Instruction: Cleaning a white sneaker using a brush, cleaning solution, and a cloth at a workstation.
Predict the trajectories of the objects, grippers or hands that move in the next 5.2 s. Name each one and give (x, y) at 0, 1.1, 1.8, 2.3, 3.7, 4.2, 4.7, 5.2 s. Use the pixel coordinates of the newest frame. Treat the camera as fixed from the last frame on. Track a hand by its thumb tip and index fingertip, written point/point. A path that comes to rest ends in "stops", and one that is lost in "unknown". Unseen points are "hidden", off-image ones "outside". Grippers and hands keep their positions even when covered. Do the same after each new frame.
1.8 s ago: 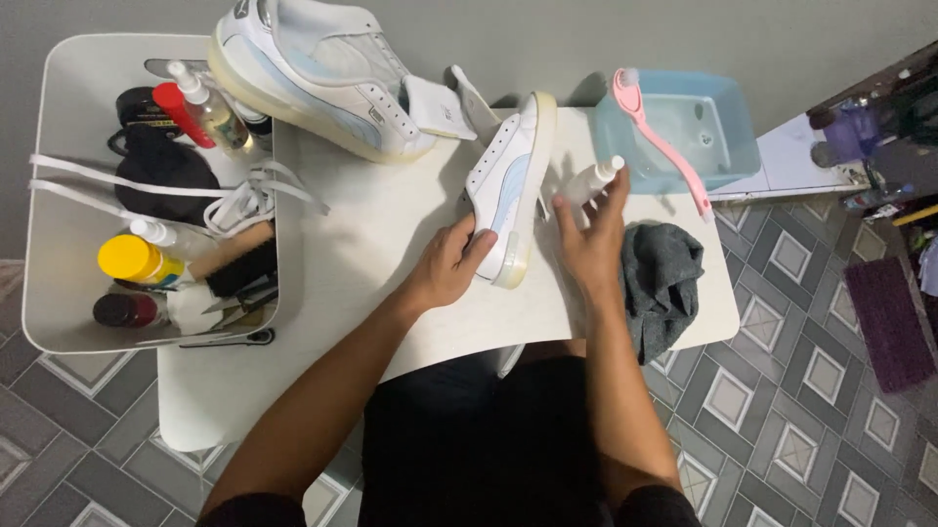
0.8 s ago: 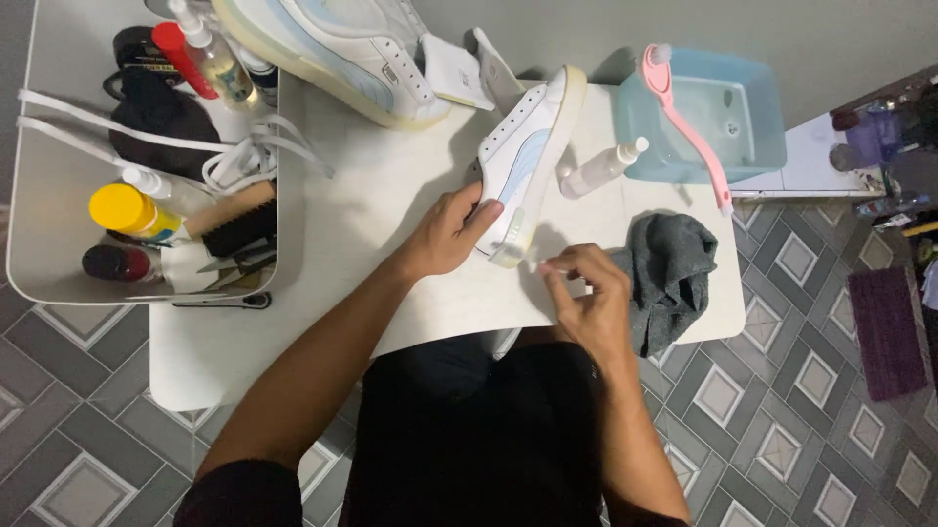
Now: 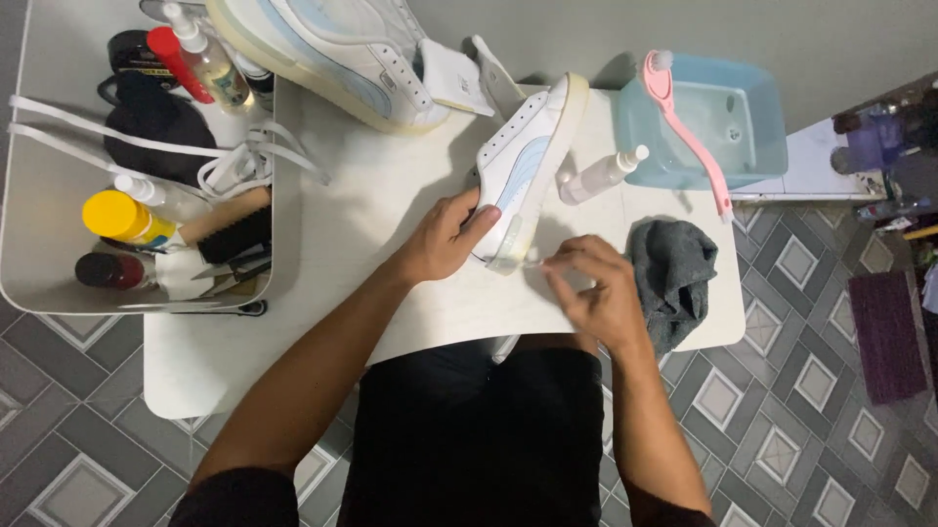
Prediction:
clear white toothbrush: (554, 263) (576, 242) (543, 257) (542, 249) (543, 242) (555, 256) (543, 260) (562, 247)
right hand: (549, 260)/(549, 266) (558, 224)/(565, 240) (551, 228)/(553, 245) (550, 224)/(554, 240) (537, 226)/(550, 245) (565, 231)/(568, 249) (562, 230)/(564, 248) (574, 221)/(572, 237)

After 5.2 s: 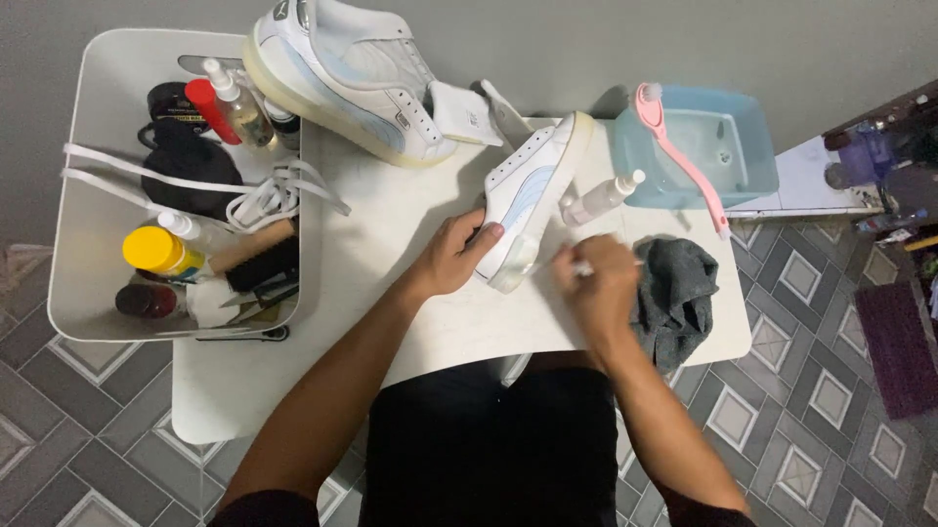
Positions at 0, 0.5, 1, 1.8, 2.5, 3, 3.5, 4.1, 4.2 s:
clear white toothbrush: (566, 268) (578, 249) (579, 250) (570, 253) (547, 277) (559, 273) (579, 249) (568, 265) (540, 284)
right hand: (576, 243)/(575, 258) (582, 233)/(582, 252) (577, 236)/(577, 252) (568, 239)/(571, 260) (558, 253)/(560, 269) (569, 246)/(572, 267) (581, 240)/(580, 257) (577, 245)/(576, 262) (556, 259)/(556, 275)

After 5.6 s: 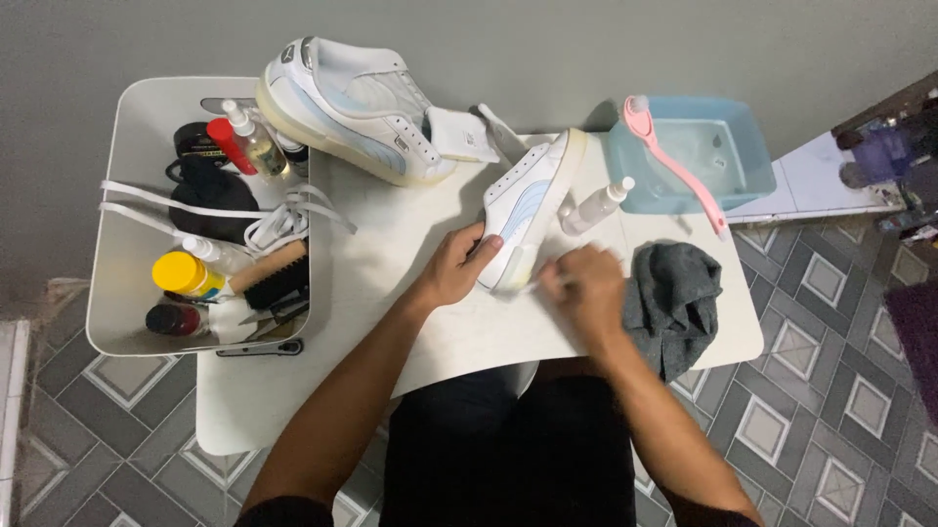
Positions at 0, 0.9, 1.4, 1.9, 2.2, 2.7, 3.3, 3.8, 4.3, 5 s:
clear white toothbrush: (551, 281) (572, 250) (564, 261) (559, 263) (564, 259) (572, 264) (571, 261) (568, 268) (573, 289) (555, 280)
left hand: (497, 235)/(493, 258) (496, 237)/(493, 259) (494, 236)/(489, 257) (496, 233)/(494, 257) (494, 230)/(493, 251) (497, 234)/(508, 235) (496, 234)/(485, 254) (495, 235)/(509, 230) (493, 232)/(494, 250) (490, 232)/(484, 257)
right hand: (556, 261)/(560, 277) (572, 242)/(572, 257) (568, 246)/(570, 263) (562, 245)/(566, 264) (567, 245)/(572, 260) (578, 245)/(584, 270) (572, 248)/(577, 271) (572, 250)/(579, 274) (587, 298)/(580, 291) (552, 293)/(545, 293)

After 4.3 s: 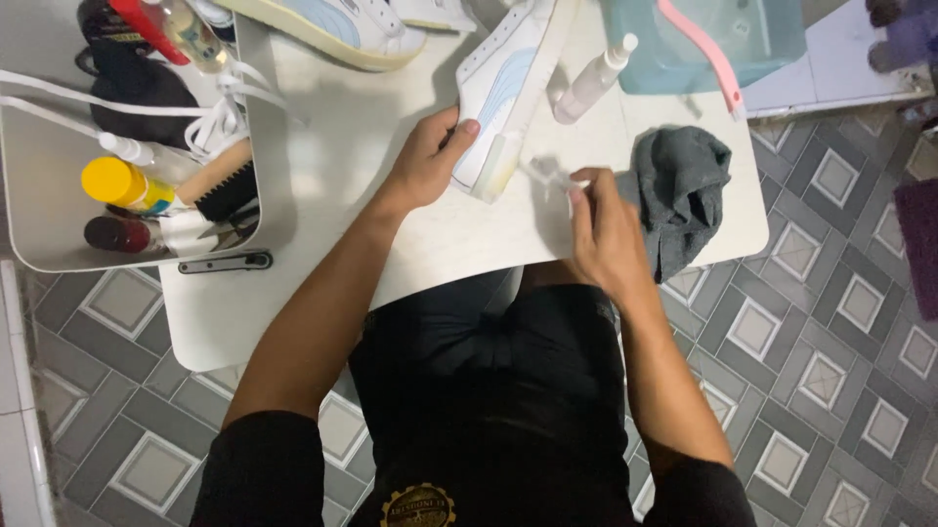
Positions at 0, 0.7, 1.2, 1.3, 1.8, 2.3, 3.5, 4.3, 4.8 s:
clear white toothbrush: (566, 183) (544, 172) (523, 183) (530, 160) (528, 192) (541, 161) (513, 190) (527, 178) (515, 190)
right hand: (581, 192)/(573, 184) (542, 188)/(534, 189) (523, 195)/(520, 203) (535, 182)/(532, 191) (535, 201)/(528, 206) (539, 170)/(529, 177) (524, 195)/(514, 200) (526, 199)/(523, 201) (526, 206)/(522, 208)

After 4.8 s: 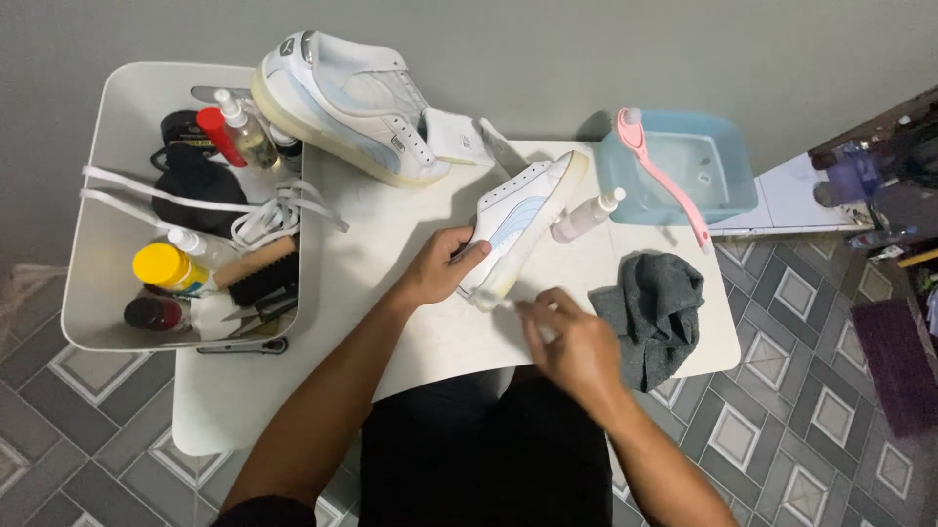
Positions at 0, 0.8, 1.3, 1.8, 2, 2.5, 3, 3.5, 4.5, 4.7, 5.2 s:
clear white toothbrush: (520, 306) (529, 299) (511, 321) (583, 279) (583, 279) (583, 279) (583, 279) (583, 279) (583, 279) (592, 269) (729, 212)
dark grey cloth: (652, 315) (652, 315) (652, 315) (652, 315) (655, 307) (591, 315) (463, 323) (513, 290) (645, 317) stops
right hand: (529, 321)/(526, 322) (530, 304)/(521, 308) (520, 316)/(508, 319) (607, 308)/(620, 277) (625, 312)/(682, 281) (612, 331)/(627, 268) (465, 356)/(463, 314) (506, 323)/(515, 268) (586, 294)/(598, 265) (585, 287)/(596, 268) (725, 233)/(725, 211)

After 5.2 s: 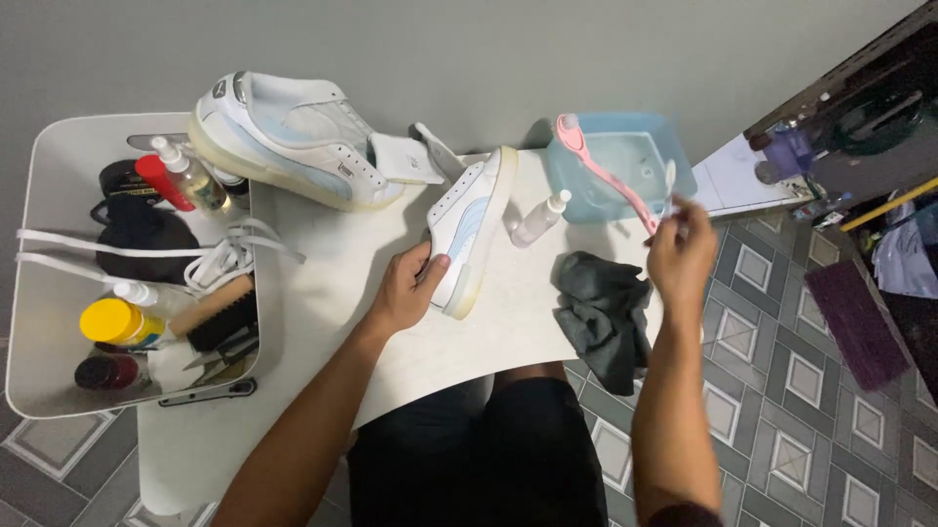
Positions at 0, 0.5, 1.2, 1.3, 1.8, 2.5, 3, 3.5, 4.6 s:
white sneaker with light blue stripe: (469, 227) (472, 229) (471, 226) (472, 227) (475, 225) (475, 227) (475, 229) (477, 226) (493, 238)
clear white toothbrush: (668, 202) (660, 170) (507, 305) (495, 314) (496, 308) (492, 316) (492, 316) (493, 309) (534, 293)
left hand: (443, 253)/(438, 279) (442, 258)/(435, 277) (439, 256)/(439, 276) (439, 256)/(438, 276) (443, 256)/(438, 278) (442, 255)/(436, 278) (442, 254)/(440, 276) (444, 253)/(438, 276) (469, 323)/(486, 284)
right hand: (671, 221)/(668, 201) (669, 179)/(660, 164) (508, 303)/(507, 307) (501, 305)/(503, 313) (500, 304)/(505, 314) (499, 306)/(505, 318) (498, 308)/(506, 318) (495, 306)/(499, 313) (544, 298)/(541, 299)

